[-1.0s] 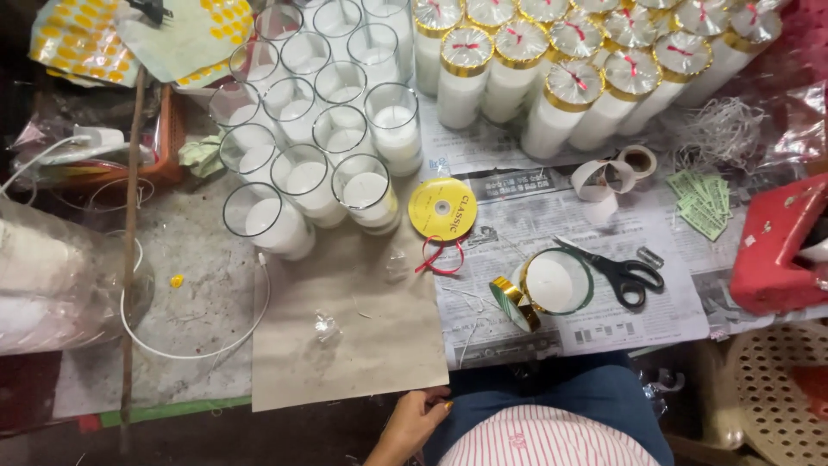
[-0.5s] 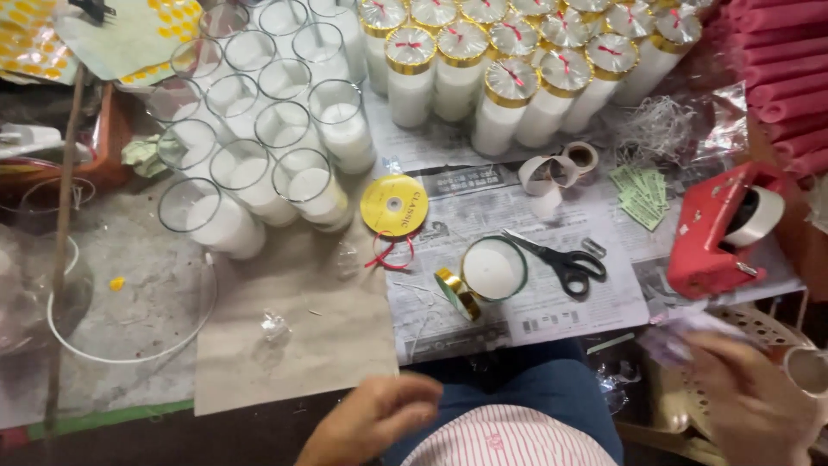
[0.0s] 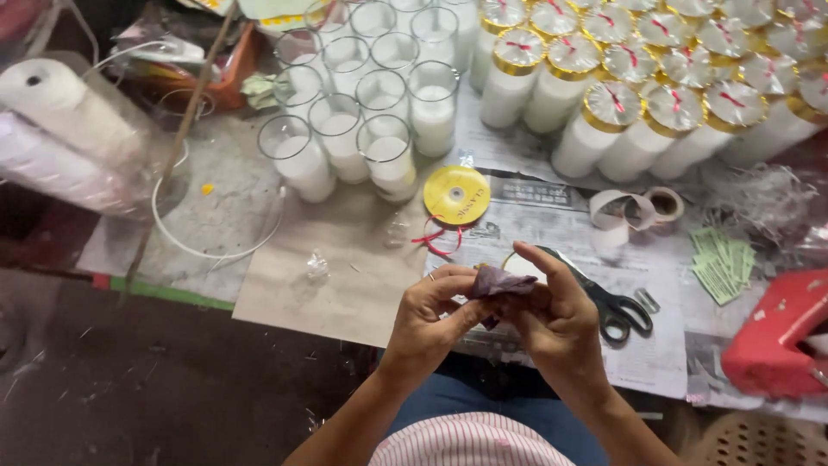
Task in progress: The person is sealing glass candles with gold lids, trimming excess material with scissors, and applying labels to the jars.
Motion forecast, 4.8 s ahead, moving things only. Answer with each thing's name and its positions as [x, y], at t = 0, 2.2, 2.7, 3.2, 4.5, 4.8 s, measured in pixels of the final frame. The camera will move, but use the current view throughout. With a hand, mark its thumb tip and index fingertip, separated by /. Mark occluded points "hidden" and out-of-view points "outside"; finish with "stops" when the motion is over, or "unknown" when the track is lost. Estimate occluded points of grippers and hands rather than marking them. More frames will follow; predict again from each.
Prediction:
black-handled scissors: [605, 303] [605, 303] [605, 303] [605, 303] [598, 292] [594, 289]
gold tape roll: [488, 288] [488, 288] [488, 288] [488, 288] [465, 254] [460, 246]
right hand: [504, 309]/[515, 248] [620, 317]/[622, 304] [621, 334]/[621, 320] [611, 322]/[614, 297] [619, 326]/[628, 294] [619, 315]/[612, 287]

